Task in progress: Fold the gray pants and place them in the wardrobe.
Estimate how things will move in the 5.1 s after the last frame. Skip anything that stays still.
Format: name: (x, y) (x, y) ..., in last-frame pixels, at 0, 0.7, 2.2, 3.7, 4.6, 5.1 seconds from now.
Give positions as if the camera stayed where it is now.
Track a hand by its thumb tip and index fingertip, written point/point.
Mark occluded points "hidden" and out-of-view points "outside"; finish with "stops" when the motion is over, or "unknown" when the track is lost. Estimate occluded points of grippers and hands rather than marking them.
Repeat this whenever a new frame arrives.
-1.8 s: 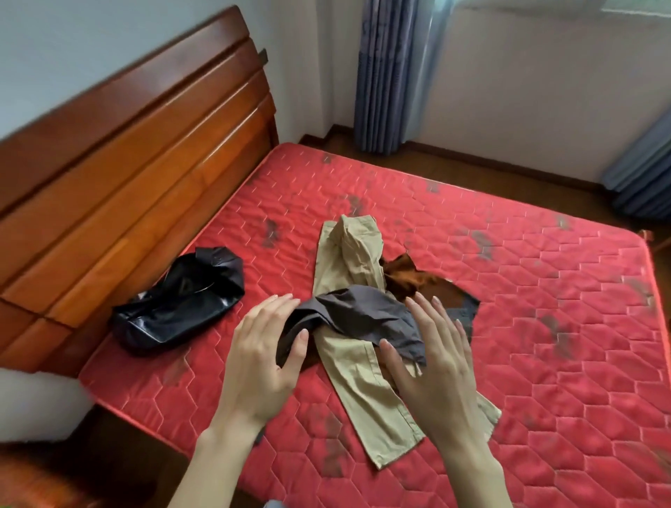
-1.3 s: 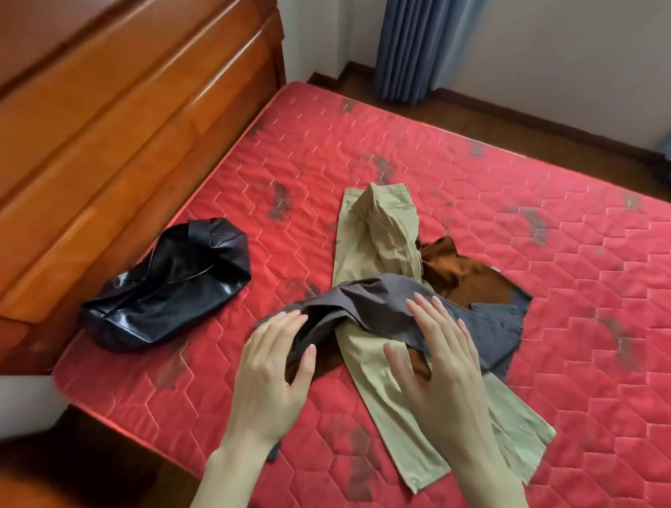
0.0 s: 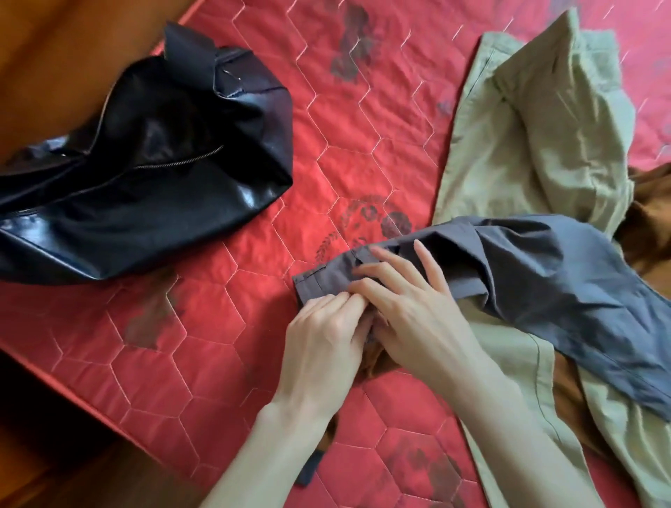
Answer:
gray pants: (519, 278) outside hidden hidden hidden hidden
left hand: (367, 306)/(366, 311) outside unknown

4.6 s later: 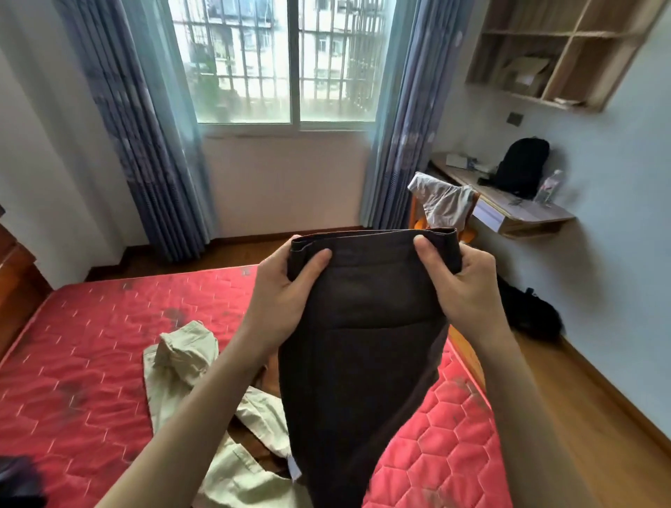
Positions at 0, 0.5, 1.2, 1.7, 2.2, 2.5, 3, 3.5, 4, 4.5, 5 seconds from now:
gray pants: (359, 361) (462, 322) (407, 254) (419, 142) (405, 258) (397, 324) (397, 384) (399, 394) (399, 399) stops
left hand: (325, 253)/(333, 249) (447, 247)/(448, 251) (388, 198)/(384, 198) (402, 83)/(400, 82) (398, 277)/(399, 272) (395, 387)/(399, 377) outside/(414, 482) (411, 490)/(406, 471) (412, 507)/(409, 474) (391, 493)/(406, 478) (392, 497)/(409, 474)
right hand: (420, 239)/(413, 258) (504, 271)/(490, 254) (423, 200)/(418, 199) (445, 77)/(447, 80) (435, 268)/(431, 267) (434, 364)/(436, 365) (453, 496)/(445, 471) (426, 473)/(420, 457) (432, 479)/(438, 460) (466, 495)/(441, 466) (456, 491)/(434, 472)

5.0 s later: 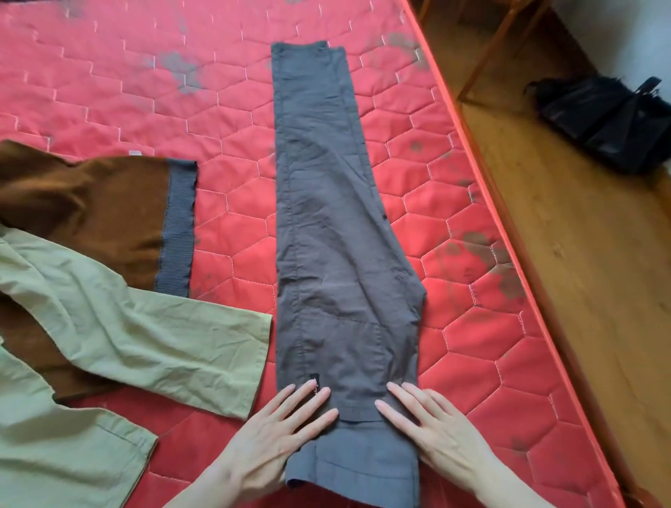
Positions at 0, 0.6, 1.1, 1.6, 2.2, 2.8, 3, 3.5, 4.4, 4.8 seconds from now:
gray pants: (341, 272) (339, 265) (339, 262) (340, 261) (339, 265) (340, 269) (341, 284) (334, 299) (331, 297) (330, 288)
left hand: (284, 451)/(330, 407) (314, 412)/(325, 390) (297, 374)/(302, 376) (300, 367)/(287, 353) (303, 405)/(328, 364) (305, 433)/(333, 388) (312, 430)/(317, 421) (320, 452)/(322, 409) (280, 379)/(275, 382) (305, 402)/(304, 360)
right hand: (416, 438)/(382, 402) (394, 431)/(395, 408) (388, 366)/(402, 378) (396, 357)/(415, 361) (374, 407)/(373, 340) (422, 387)/(390, 368) (420, 403)/(401, 384) (399, 429)/(393, 411) (408, 369)/(413, 362) (392, 395)/(393, 353)

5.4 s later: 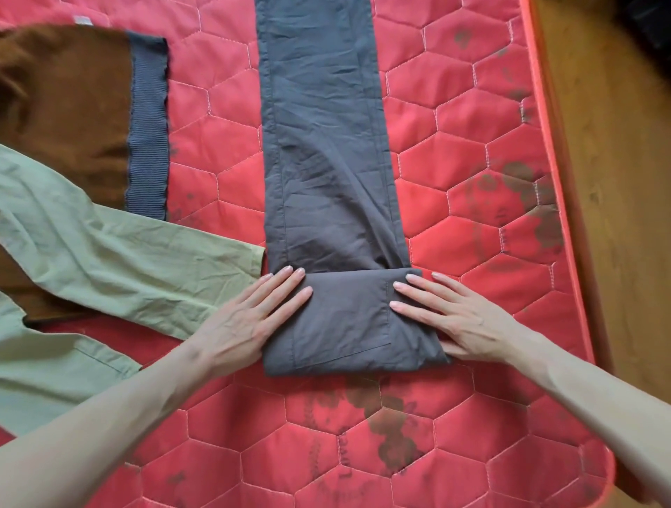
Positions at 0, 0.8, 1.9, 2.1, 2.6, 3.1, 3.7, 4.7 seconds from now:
gray pants: (338, 220) (337, 228) (327, 212) (326, 210) (326, 205) (325, 197) (330, 208) (329, 205)
left hand: (255, 325)/(304, 284) (248, 280)/(272, 275) (262, 262)/(270, 278) (264, 249)/(267, 269) (267, 252)/(250, 244) (327, 267)/(317, 223) (253, 305)/(284, 240) (238, 189)/(274, 223)
right hand: (425, 332)/(397, 298) (443, 294)/(423, 271) (400, 215)/(400, 249) (406, 220)/(413, 255) (404, 215)/(412, 208) (362, 245)/(377, 207) (412, 291)/(401, 236) (414, 243)/(398, 251)

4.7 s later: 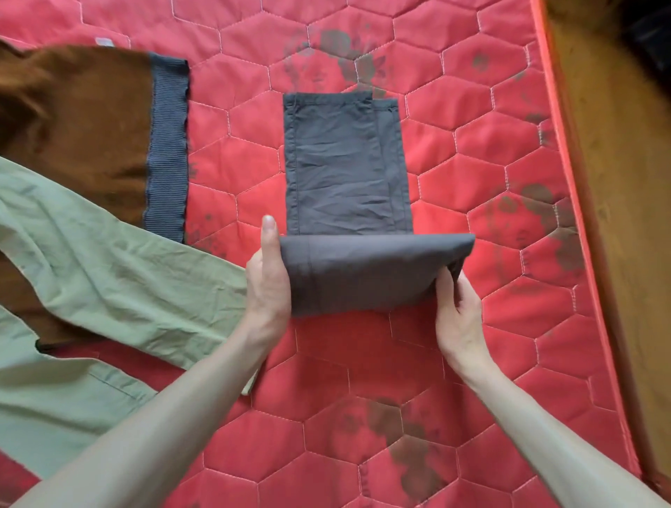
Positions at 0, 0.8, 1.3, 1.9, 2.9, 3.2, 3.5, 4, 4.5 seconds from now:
gray pants: (354, 230) (350, 213) (356, 213) (355, 218) (340, 217) (336, 211) (337, 213) (340, 217) (351, 230)
left hand: (265, 216)/(297, 247) (325, 237)/(311, 202) (323, 256)/(327, 214) (286, 273)/(308, 224) (291, 206)/(288, 217) (281, 196)/(245, 182) (318, 212)/(294, 173) (297, 199)/(272, 203) (298, 207)/(290, 196)
right hand: (439, 268)/(423, 276) (382, 243)/(392, 206) (392, 247)/(395, 210) (444, 269)/(411, 222) (399, 185)/(401, 195) (394, 179)/(414, 158) (355, 204)/(368, 167) (388, 201)/(408, 194) (399, 212)/(399, 198)

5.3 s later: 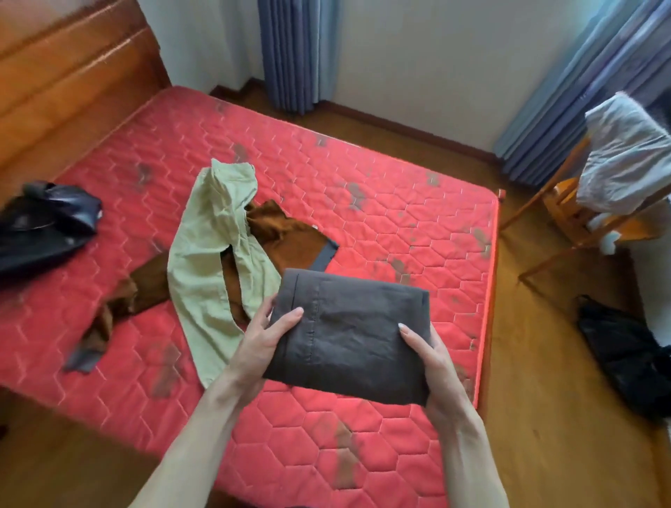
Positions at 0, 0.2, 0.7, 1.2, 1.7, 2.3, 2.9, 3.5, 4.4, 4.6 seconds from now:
gray pants: (351, 336) (269, 374) outside outside hidden hidden hidden hidden hidden hidden
left hand: (301, 315)/(302, 297) (202, 356)/(202, 331) outside unknown
right hand: (397, 330)/(394, 312) (318, 356)/(314, 341) outside outside unknown

